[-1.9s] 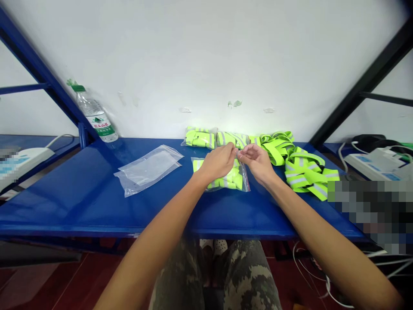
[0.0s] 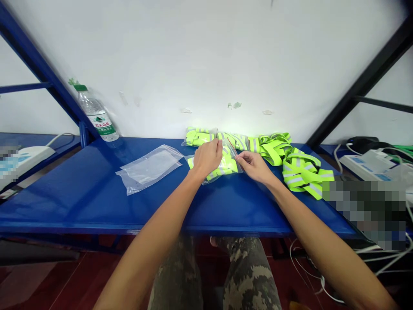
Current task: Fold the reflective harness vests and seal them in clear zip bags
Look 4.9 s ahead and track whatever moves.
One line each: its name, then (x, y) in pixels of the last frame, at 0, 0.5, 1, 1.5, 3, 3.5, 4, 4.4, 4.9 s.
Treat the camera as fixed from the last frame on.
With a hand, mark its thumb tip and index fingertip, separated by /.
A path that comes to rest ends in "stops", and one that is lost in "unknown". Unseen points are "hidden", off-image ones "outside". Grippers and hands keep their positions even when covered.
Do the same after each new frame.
folded reflective vest in clear zip bag: (216, 163) (217, 163) (216, 160) (215, 159) (227, 158) (230, 164) stops
right hand: (234, 157)/(238, 164) (233, 160)/(237, 166) (234, 161)/(236, 163) (233, 161)/(234, 161) (247, 148)/(246, 157) (250, 148)/(250, 157) (250, 148)/(248, 157) (236, 150)/(237, 150) (236, 150)/(236, 152)

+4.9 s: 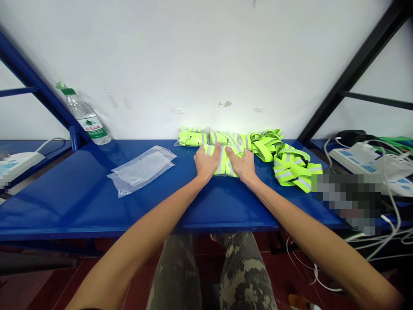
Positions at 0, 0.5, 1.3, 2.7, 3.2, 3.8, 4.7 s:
folded reflective vest in clear zip bag: (224, 160) (217, 153) (222, 132) stops
neon reflective harness vest with black buckle: (266, 144) (266, 144) (266, 144) (266, 144) (264, 143) (255, 149) (251, 154)
right hand: (227, 148)/(228, 150) (219, 155)/(223, 154) (227, 145)/(225, 135) (241, 159)/(241, 159) (249, 156)/(251, 148) (250, 168)/(240, 166) (251, 165)/(251, 153)

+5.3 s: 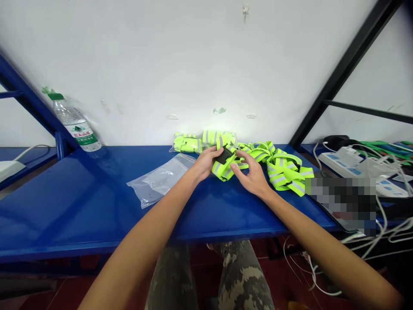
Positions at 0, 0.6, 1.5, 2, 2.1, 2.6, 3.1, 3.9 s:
neon reflective harness vest with black buckle: (237, 159) (236, 161) (222, 152) (209, 156) (213, 159) (228, 176) (229, 173) (223, 158)
left hand: (225, 149)/(227, 148) (222, 144)/(216, 156) (182, 127)/(185, 135) (146, 117)/(144, 110) (166, 119)/(161, 108) (220, 148)/(220, 136) (211, 161)/(213, 149) (185, 132)/(180, 126)
right hand: (234, 168)/(234, 153) (224, 171)/(224, 162) (227, 171)/(233, 173) (243, 157)/(241, 154) (247, 148)/(244, 146) (234, 150)/(234, 152) (225, 157)/(226, 154) (244, 157)/(244, 143)

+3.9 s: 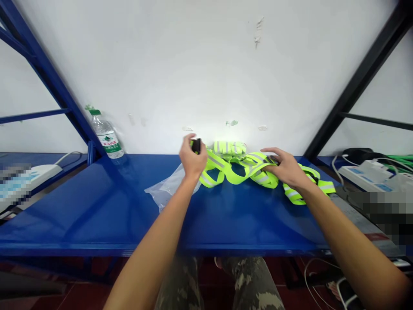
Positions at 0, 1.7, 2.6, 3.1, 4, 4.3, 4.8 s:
neon reflective harness vest with black buckle: (237, 168) (249, 158) (246, 164) (237, 171) (240, 169) (240, 170) (229, 174)
left hand: (202, 142)/(197, 136) (191, 148)/(185, 140) (228, 164)/(232, 157) (230, 157)/(231, 145) (237, 151)/(226, 141) (234, 153)/(226, 147) (186, 136)/(180, 143)

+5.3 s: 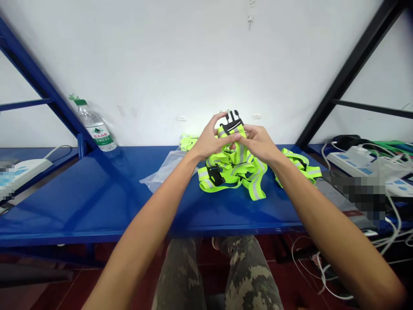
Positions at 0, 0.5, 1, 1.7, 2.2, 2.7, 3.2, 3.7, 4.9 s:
neon reflective harness vest with black buckle: (232, 164) (249, 161) (232, 150) (229, 164) (227, 161) (227, 173) stops
left hand: (242, 134)/(231, 116) (216, 173)/(213, 156) (188, 110)/(190, 115) (214, 144)/(209, 146) (209, 137)/(206, 140) (221, 152)/(219, 153) (220, 151)/(219, 154) (223, 156)/(221, 158) (225, 151)/(221, 153)
right hand: (229, 137)/(227, 133) (283, 109)/(282, 104) (278, 114)/(277, 112) (237, 140)/(241, 143) (249, 142)/(248, 140) (238, 153)/(233, 151) (237, 157)/(232, 155) (235, 159)/(230, 157) (235, 160)/(232, 157)

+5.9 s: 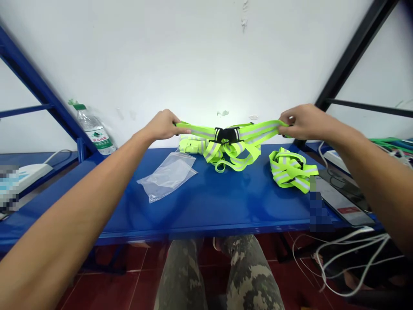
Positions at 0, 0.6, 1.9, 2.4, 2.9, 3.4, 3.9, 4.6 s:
neon reflective harness vest with black buckle: (229, 146) (216, 158) (247, 142) (221, 158) (220, 156) (229, 147) (225, 146) (208, 150)
left hand: (189, 133)/(179, 133) (221, 99)/(217, 99) (204, 111)/(196, 124) (239, 83)/(222, 104) (236, 126)/(235, 113) (223, 144)/(228, 126) (205, 114)/(207, 111) (190, 102)/(186, 108)

